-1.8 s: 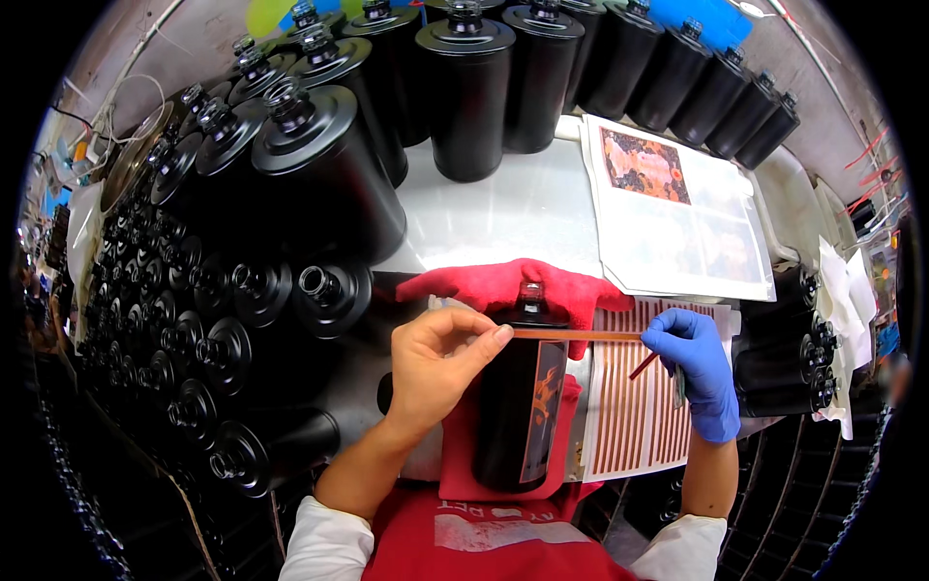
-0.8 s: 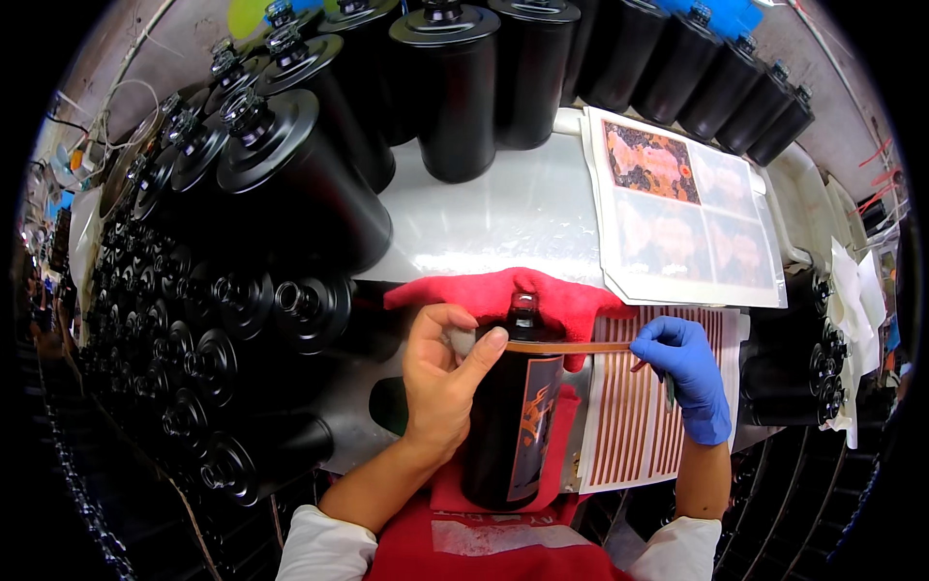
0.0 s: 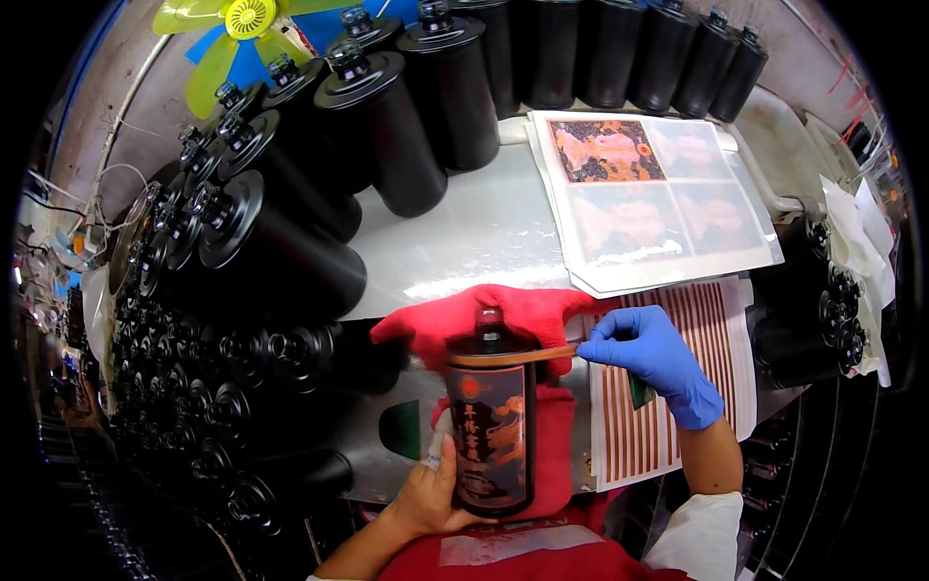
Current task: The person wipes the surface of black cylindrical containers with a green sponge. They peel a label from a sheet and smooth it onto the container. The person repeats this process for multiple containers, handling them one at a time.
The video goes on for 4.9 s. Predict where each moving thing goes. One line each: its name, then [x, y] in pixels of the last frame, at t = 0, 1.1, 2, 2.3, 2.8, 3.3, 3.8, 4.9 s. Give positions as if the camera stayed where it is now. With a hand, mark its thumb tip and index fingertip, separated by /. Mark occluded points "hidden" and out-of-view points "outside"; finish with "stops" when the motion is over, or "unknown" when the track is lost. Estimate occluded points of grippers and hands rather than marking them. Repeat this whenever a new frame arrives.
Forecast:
green squeegee pad: hidden [595, 410] [600, 430] [584, 451] [586, 453] [583, 452] [583, 452] [606, 399]
left hand: [503, 517]/[451, 440] [515, 524]/[490, 464] [465, 410]/[403, 343] [487, 358]/[434, 291] [488, 352]/[444, 288] [486, 357]/[442, 289] [483, 351]/[436, 286] [533, 368]/[423, 280]

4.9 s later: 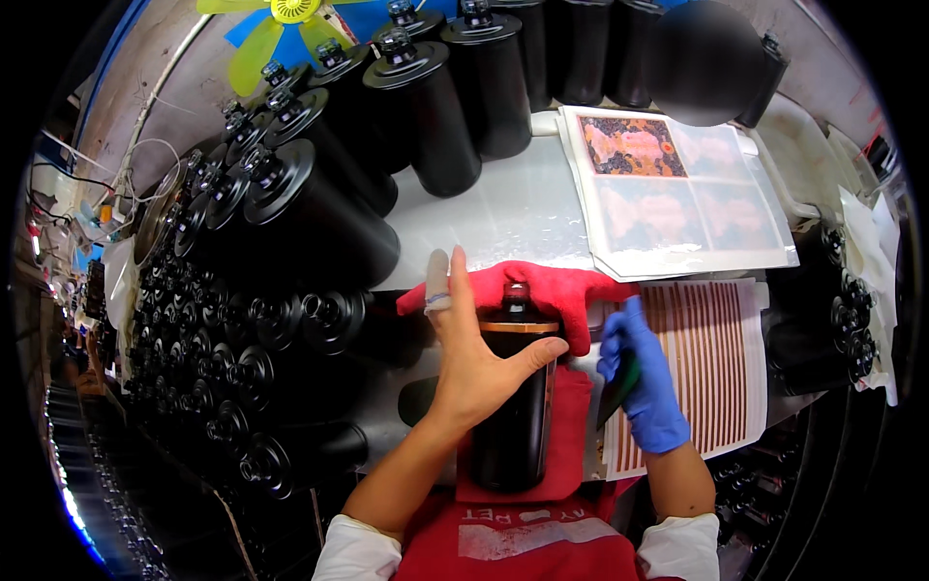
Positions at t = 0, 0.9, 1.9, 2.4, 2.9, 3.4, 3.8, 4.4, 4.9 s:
thin copper decal strip: [518, 327] [512, 320] [491, 322] [495, 319] [511, 320] [513, 315] stops
green squeegee pad: [621, 383] [570, 353] [533, 337] [540, 337] [570, 348] [708, 489] [723, 483] [707, 501] [681, 525]
left hand: [553, 345]/[453, 256] [516, 483]/[472, 399] [533, 476]/[540, 432] [537, 484]/[534, 429] [516, 489]/[484, 411] [512, 484]/[453, 400] [508, 475]/[458, 402] [591, 567]/[625, 534] [460, 495]/[457, 492]
right hand: [614, 324]/[600, 337] [574, 335]/[587, 302] [541, 324]/[552, 291] [552, 320]/[564, 286] [576, 332]/[585, 304] [748, 439]/[736, 453] [747, 440]/[742, 437] [623, 553]/[635, 546] [673, 476]/[675, 481]

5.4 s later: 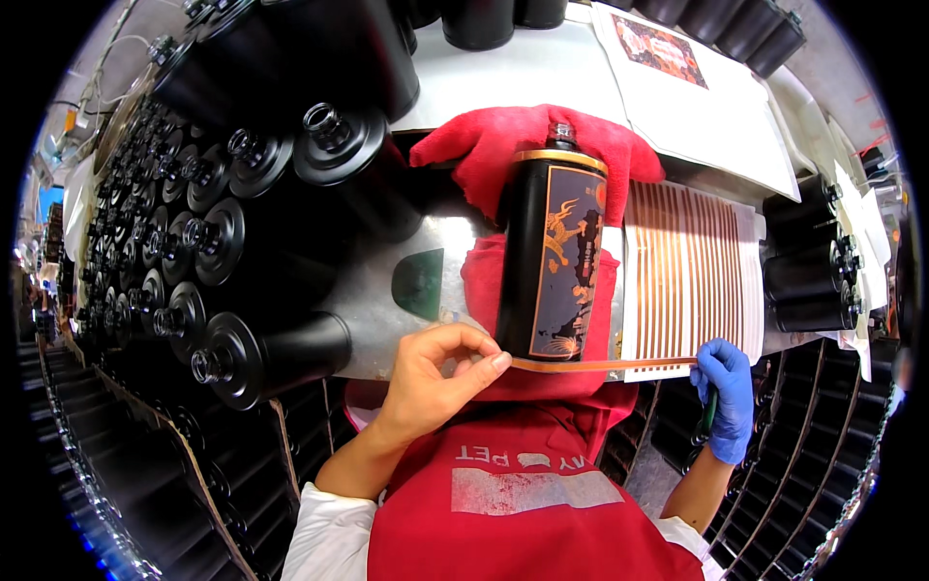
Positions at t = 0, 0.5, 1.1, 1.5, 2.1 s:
thin copper decal strip: [598, 365] [593, 366] [596, 367] [592, 362] [572, 365]
green squeegee pad: [708, 411] [704, 405] [704, 397] [694, 390] [658, 395]
left hand: [499, 364]/[494, 358] [509, 358]/[489, 336] [507, 356]/[484, 318] [564, 366]/[582, 285] [556, 359]/[586, 287]
right hand: [701, 354]/[700, 363] [695, 350]/[694, 359] [694, 344]/[692, 353] [679, 341]/[678, 347] [633, 348]/[633, 349]

